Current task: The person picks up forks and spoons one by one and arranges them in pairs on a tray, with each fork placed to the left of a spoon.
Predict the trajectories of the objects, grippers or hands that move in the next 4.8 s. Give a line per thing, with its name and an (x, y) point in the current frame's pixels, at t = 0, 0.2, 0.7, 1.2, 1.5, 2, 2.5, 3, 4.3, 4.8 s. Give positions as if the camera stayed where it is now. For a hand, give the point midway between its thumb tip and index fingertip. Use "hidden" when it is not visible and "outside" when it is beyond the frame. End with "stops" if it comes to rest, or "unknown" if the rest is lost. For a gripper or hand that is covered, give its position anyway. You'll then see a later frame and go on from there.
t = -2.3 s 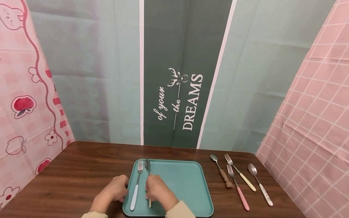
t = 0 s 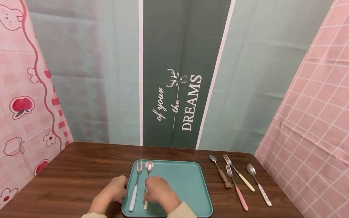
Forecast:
right hand: (149, 197) (151, 195) (158, 195) (161, 195) (169, 192) (180, 190) (191, 188) (205, 187) (228, 189) unknown

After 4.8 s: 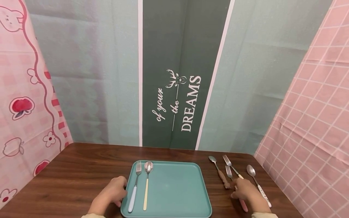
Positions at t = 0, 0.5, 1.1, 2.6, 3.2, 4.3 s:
fork with pink handle: (237, 188) (237, 188) (237, 188) (227, 183) (218, 183) (204, 180)

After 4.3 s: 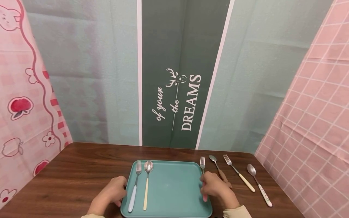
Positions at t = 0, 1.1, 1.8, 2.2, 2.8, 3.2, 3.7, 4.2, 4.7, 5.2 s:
fork with pink handle: (204, 179) (184, 184) (175, 186) (171, 186) (167, 187) stops
right hand: (209, 194) (188, 200) (177, 203) (172, 204) (169, 205) (167, 204) (165, 203) (164, 197) (169, 199) (175, 192)

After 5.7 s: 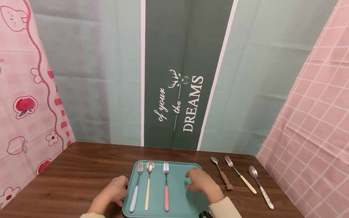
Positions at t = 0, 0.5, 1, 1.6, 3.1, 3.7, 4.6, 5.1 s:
right hand: (191, 185) (203, 183) (212, 182) (219, 182) unknown

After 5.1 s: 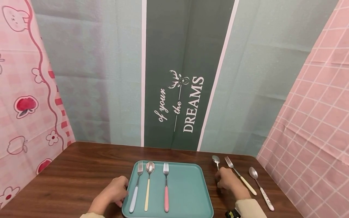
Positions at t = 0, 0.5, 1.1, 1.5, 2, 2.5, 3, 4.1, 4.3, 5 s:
spoon with brown bear handle: (220, 174) (213, 175) (206, 177) (204, 179) (201, 180) (196, 182) (190, 183) (185, 185) (182, 185) (179, 186)
right hand: (223, 184) (216, 186) (208, 187) (204, 189) (201, 191) (197, 193) (191, 193) (186, 195) (185, 195) (180, 194)

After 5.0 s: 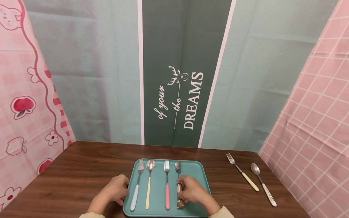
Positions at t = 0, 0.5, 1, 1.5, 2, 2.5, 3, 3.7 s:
right hand: (181, 192) (181, 193) (180, 192) (183, 190) (190, 187) (193, 186) (204, 183) (218, 183)

